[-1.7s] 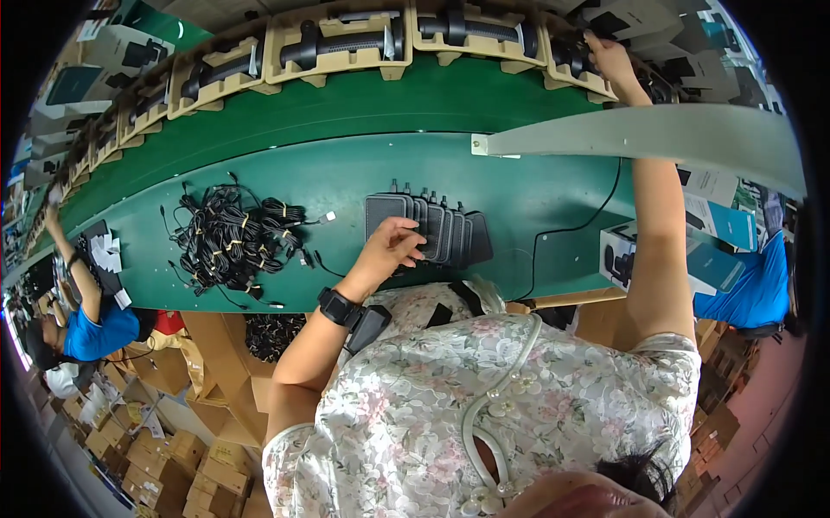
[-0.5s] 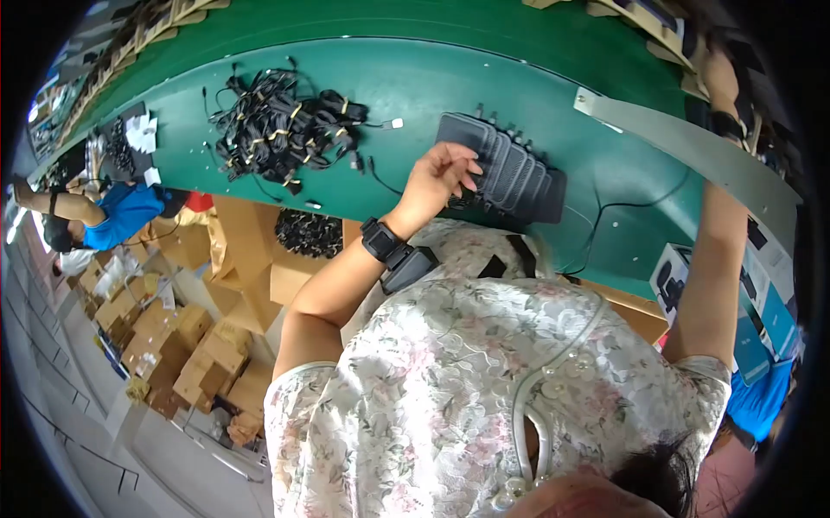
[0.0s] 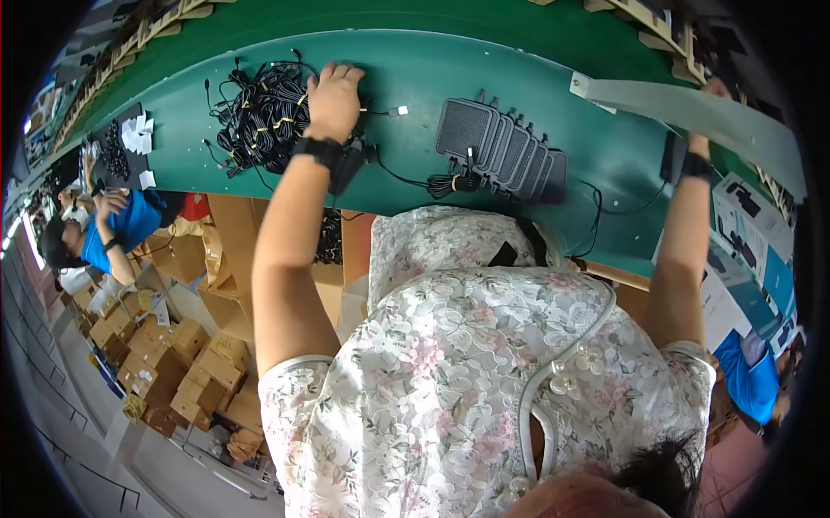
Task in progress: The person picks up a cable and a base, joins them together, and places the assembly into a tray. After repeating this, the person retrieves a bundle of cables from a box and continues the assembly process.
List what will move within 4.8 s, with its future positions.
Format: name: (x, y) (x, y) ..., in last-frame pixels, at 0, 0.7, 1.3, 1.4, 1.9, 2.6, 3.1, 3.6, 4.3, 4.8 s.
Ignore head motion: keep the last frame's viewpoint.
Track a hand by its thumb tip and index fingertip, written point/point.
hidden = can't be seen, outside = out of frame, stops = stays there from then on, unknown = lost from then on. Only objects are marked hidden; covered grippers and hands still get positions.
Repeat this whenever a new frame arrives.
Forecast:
flat black rectangular base: (464, 127) (471, 102) (509, 82) (544, 105) (634, 125) (677, 30) hidden hidden hidden hidden
coiled black USB cable: (355, 104) (408, 72) (474, 99) (506, 120) (514, 119) (506, 124) (545, 133) (530, 96) (526, 104) (608, 55)
left hand: (353, 80)/(360, 68) (414, 89)/(396, 85) (491, 123)/(484, 118) (512, 138)/(507, 136) (512, 126)/(508, 119) (505, 135)/(499, 119) (544, 135)/(541, 122) (523, 107)/(532, 119) (494, 94)/(485, 90) (522, 168)/(518, 178)
right hand: (703, 82)/(709, 77) (491, 108)/(493, 82) (510, 105)/(515, 77) (527, 121)/(527, 93) (655, 126)/(657, 122) (684, 44)/(699, 46) (580, 148)/(588, 131) (547, 102)/(552, 106) (529, 104)/(527, 111) (517, 193)/(509, 155)

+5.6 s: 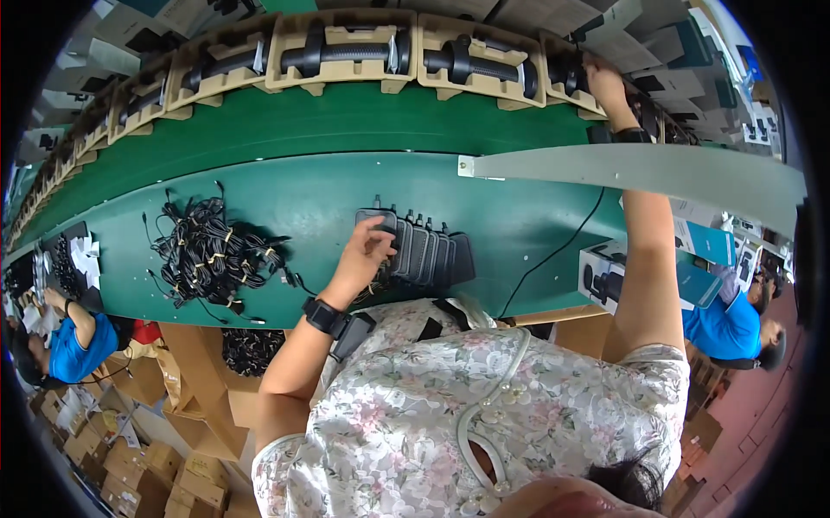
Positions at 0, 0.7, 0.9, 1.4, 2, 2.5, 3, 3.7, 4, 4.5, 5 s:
flat black rectangular base: (377, 221) (377, 221) (377, 221) (378, 234) (364, 178) (534, 75) (551, 72) hidden hidden hidden hidden
coiled black USB cable: hidden hidden hidden hidden hidden hidden hidden (228, 221) (317, 218) (422, 168) (432, 255)
left hand: (387, 241)/(384, 221) (377, 250)/(376, 231) (360, 243)/(356, 226) (363, 235)/(365, 202) (334, 189)/(327, 190) (472, 137)/(474, 143) (299, 245)/(296, 245) (232, 222)/(229, 211) (312, 228)/(300, 213) (384, 198)/(389, 193) (442, 241)/(447, 241)
right hand: (584, 54)/(586, 57) (551, 43)/(554, 44) (560, 60)/(565, 56) (557, 51)/(559, 39) (567, 112)/(562, 98) (547, 94)/(546, 98) (557, 73)/(564, 68) (547, 171)/(541, 169) (439, 212)/(435, 196) (428, 167)/(423, 146) (446, 251)/(429, 223)

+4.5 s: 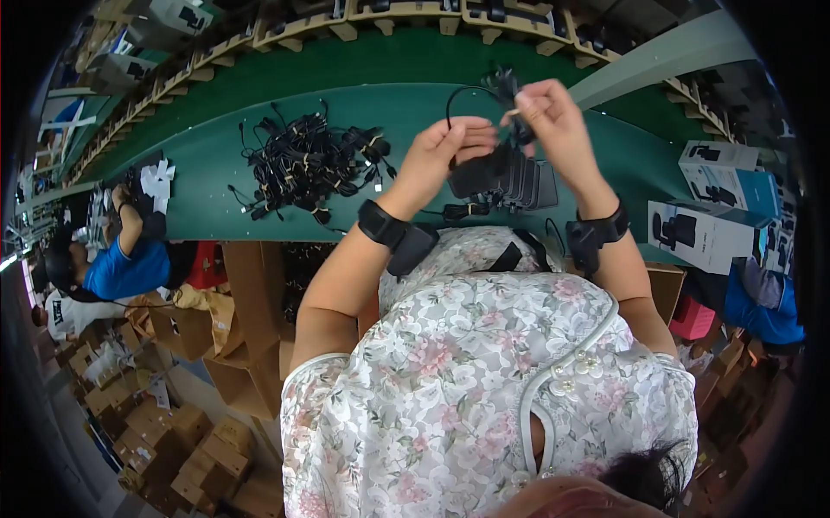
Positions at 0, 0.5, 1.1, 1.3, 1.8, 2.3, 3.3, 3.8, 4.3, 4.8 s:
flat black rectangular base: (475, 175) (475, 175) (475, 175) (475, 175) (475, 175) (465, 178) (609, 87) (621, 42) (624, 50) hidden
coiled black USB cable: (512, 109) (515, 205) (649, 61) (640, 58) hidden hidden hidden hidden hidden hidden
left hand: (472, 133)/(477, 133) (527, 190)/(532, 196) (476, 192)/(480, 184) (470, 197)/(473, 190) (460, 196)/(464, 187) (442, 199)/(438, 181) (591, 67)/(606, 54) (515, 99)/(504, 79) (409, 189)/(405, 176) (354, 171)/(357, 154)
right hand: (518, 106)/(513, 89) (529, 204)/(515, 171) (659, 65)/(652, 65) (644, 40)/(651, 49) (630, 36)/(634, 42) (649, 30)/(639, 27) (603, 71)/(587, 71) (634, 27)/(630, 28) (644, 54)/(640, 45) (661, 125)/(662, 122)

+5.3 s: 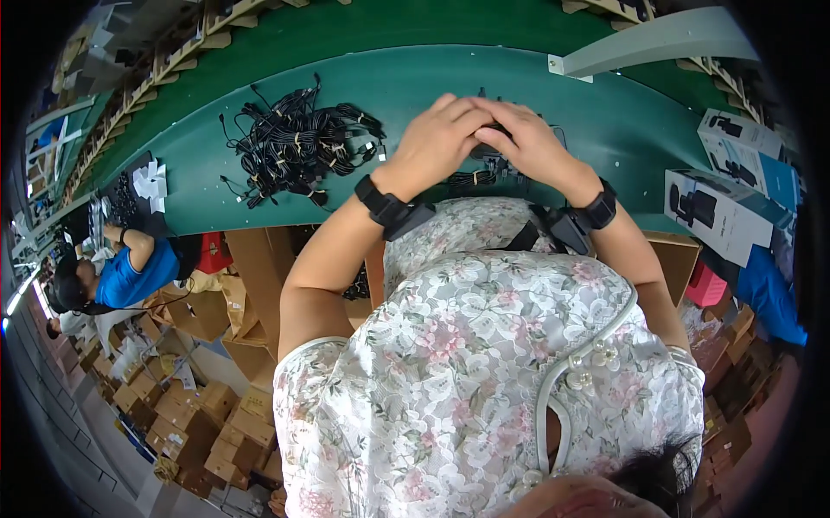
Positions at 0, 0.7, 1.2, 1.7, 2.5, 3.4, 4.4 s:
flat black rectangular base: (488, 142) (488, 142) (488, 142) (488, 142) (488, 142) (488, 142) (635, 109)
coiled black USB cable: (492, 131) (491, 79) (535, 152) (652, 12) hidden hidden hidden
coiled black USB cable: (472, 179) (472, 179) (472, 179) (472, 179) (470, 177) (482, 106) (482, 104)
left hand: (472, 132)/(480, 116) (499, 88)/(520, 92) (530, 140)/(535, 148) (483, 147)/(484, 139) (447, 204)/(442, 188) (463, 152)/(465, 123) (488, 129)/(476, 123)
right hand: (491, 120)/(483, 102) (518, 81)/(519, 70) (556, 161)/(545, 134) (652, 16)/(657, 26) outside (650, 48)/(654, 44) (634, 119)/(640, 121)

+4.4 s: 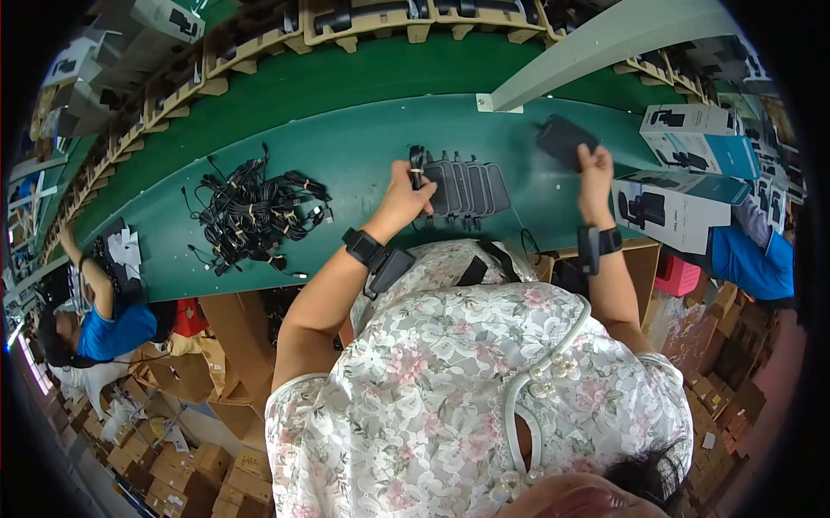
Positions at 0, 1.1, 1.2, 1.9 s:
flat black rectangular base: (567, 141) outside stops
coiled black USB cable: (416, 170) (437, 178) (437, 176) (425, 193)
left hand: (434, 180)/(424, 176) (429, 206)/(426, 194) (428, 206)/(425, 194) (433, 189)/(426, 171)
right hand: (575, 144)/(582, 145) outside outside (556, 5)/outside

